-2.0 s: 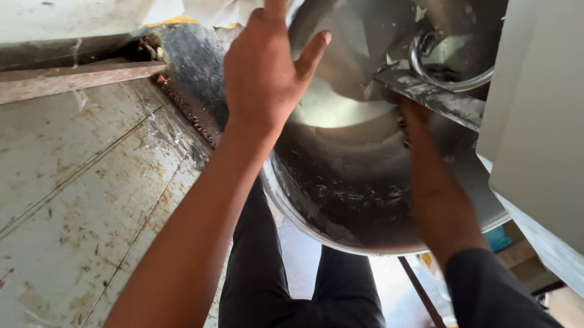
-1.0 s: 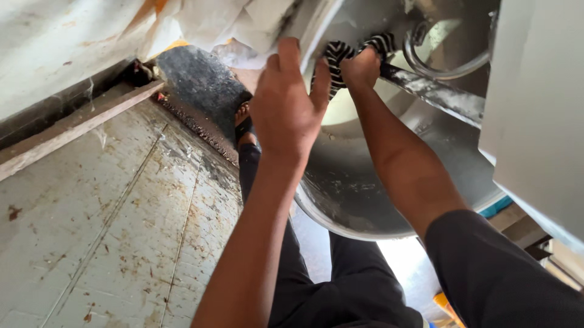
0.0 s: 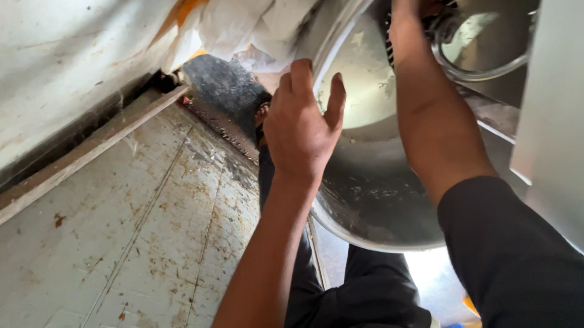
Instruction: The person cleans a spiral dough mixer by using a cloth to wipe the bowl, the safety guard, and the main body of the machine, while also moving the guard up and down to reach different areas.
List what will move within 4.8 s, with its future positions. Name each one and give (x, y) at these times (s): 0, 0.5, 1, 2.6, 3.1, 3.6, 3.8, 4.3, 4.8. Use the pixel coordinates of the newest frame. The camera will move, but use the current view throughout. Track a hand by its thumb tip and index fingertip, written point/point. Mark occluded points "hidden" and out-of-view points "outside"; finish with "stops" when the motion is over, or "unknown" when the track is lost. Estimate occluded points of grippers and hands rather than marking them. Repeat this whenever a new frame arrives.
black and white striped cloth: (372, 80) (345, 123) (519, 242) outside outside hidden hidden hidden outside
left hand: (338, 76)/(308, 67) (349, 80)/(306, 62) (309, 207)/(292, 197) outside outside outside outside outside unknown

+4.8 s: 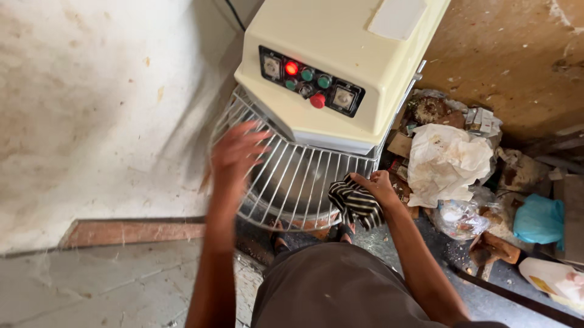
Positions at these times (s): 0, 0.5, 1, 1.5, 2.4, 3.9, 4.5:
black and white striped cloth: (356, 201) (363, 201) (382, 203) (367, 199) (363, 188) (445, 140) (394, 160)
metal wire safety guard: (292, 178) (297, 172) (297, 172) (297, 172) (297, 172) (273, 137) (282, 174)
left hand: (254, 142)/(255, 128) (336, 106)/(327, 93) (300, 150)/(293, 141) (269, 178)/(268, 172) (241, 202)/(238, 197) (183, 121)/(188, 132) (221, 187)/(232, 196)
right hand: (354, 173)/(371, 176) (360, 184)/(370, 178) (393, 188)/(388, 189) (376, 181)/(371, 183) (362, 177)/(368, 169) (453, 121)/(459, 114) (391, 147)/(400, 133)

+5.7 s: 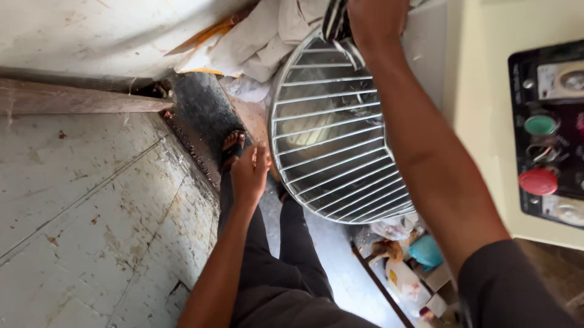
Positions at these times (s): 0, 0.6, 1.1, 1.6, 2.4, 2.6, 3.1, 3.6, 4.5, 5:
black and white striped cloth: (339, 26) (370, 104) (286, 81) (294, 98) (341, 198) (380, 216) (393, 218) (434, 210) (403, 213) (432, 181)
left hand: (260, 144)/(264, 153) (229, 132)/(240, 139) (206, 137)/(217, 143) (212, 134)/(220, 137) (338, 125)/(332, 116) (368, 142)/(363, 125) (340, 161)/(342, 104) (376, 206)/(387, 167) (357, 215)/(390, 190) (352, 216)/(389, 193)
right hand: (351, 1)/outside (364, 115)/(368, 95) (277, 97)/(279, 84) (291, 125)/(292, 114) (330, 217)/(332, 198) (379, 224)/(383, 214) (380, 220)/(397, 220) (434, 208)/(438, 208) (402, 210)/(408, 207) (439, 173)/(443, 173)

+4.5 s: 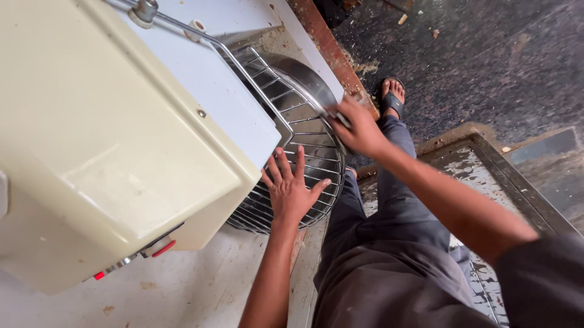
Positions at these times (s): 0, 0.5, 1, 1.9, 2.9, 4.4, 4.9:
black and white striped cloth: (336, 117) (289, 77) (305, 125) (330, 199) (303, 210) (181, 228) (241, 194)
left hand: (329, 184)/(299, 148) (331, 187)/(304, 149) (316, 190)/(286, 167) (249, 244)/(227, 235) (254, 244)/(237, 237) (252, 258)/(244, 254) (249, 251)/(242, 245)
right hand: (330, 121)/(328, 110) (274, 77)/(277, 63) unknown

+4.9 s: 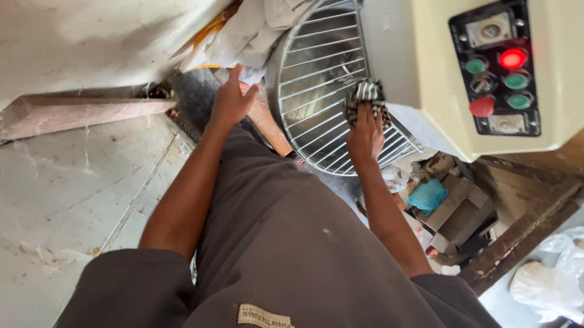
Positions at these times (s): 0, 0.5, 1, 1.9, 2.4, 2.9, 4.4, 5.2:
black and white striped cloth: (366, 100) (405, 147) (335, 33) (348, 174) (399, 166) (393, 204) outside outside
metal wire safety guard: (328, 100) (328, 100) (328, 100) (328, 100) (332, 122) (342, 136) outside outside
left hand: (257, 88)/(241, 67) (271, 99)/(258, 76) (258, 100)/(243, 85) (259, 126)/(244, 115) (306, 139)/(294, 120) (238, 109)/(249, 99) outside outside
right hand: (361, 131)/(365, 105) (402, 156)/(408, 145) (320, 57)/(316, 32) (344, 184)/(346, 174) (393, 174)/(403, 161) (408, 197)/(408, 184) outside outside

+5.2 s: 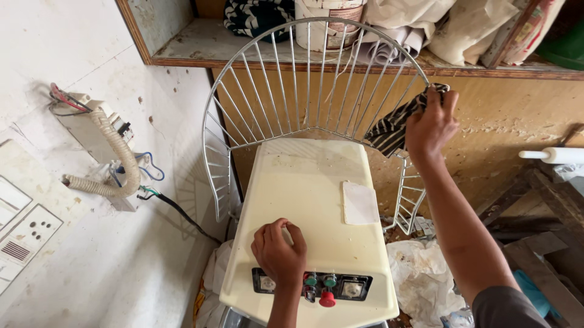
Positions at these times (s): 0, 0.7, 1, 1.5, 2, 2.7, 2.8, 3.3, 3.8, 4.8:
black and white striped cloth: (401, 123) (299, 7) (232, 103) (212, 219) (212, 167) (227, 180) (217, 150) (240, 131) (262, 147) (291, 88)
right hand: (433, 108)/(432, 89) (307, 19)/(288, 5) (206, 112)/(193, 109) (224, 227)/(206, 223) (209, 160)/(216, 136) (224, 159)/(234, 146) (224, 145)/(221, 127) (243, 131)/(227, 121) (270, 141)/(259, 129) (318, 80)/(303, 58)

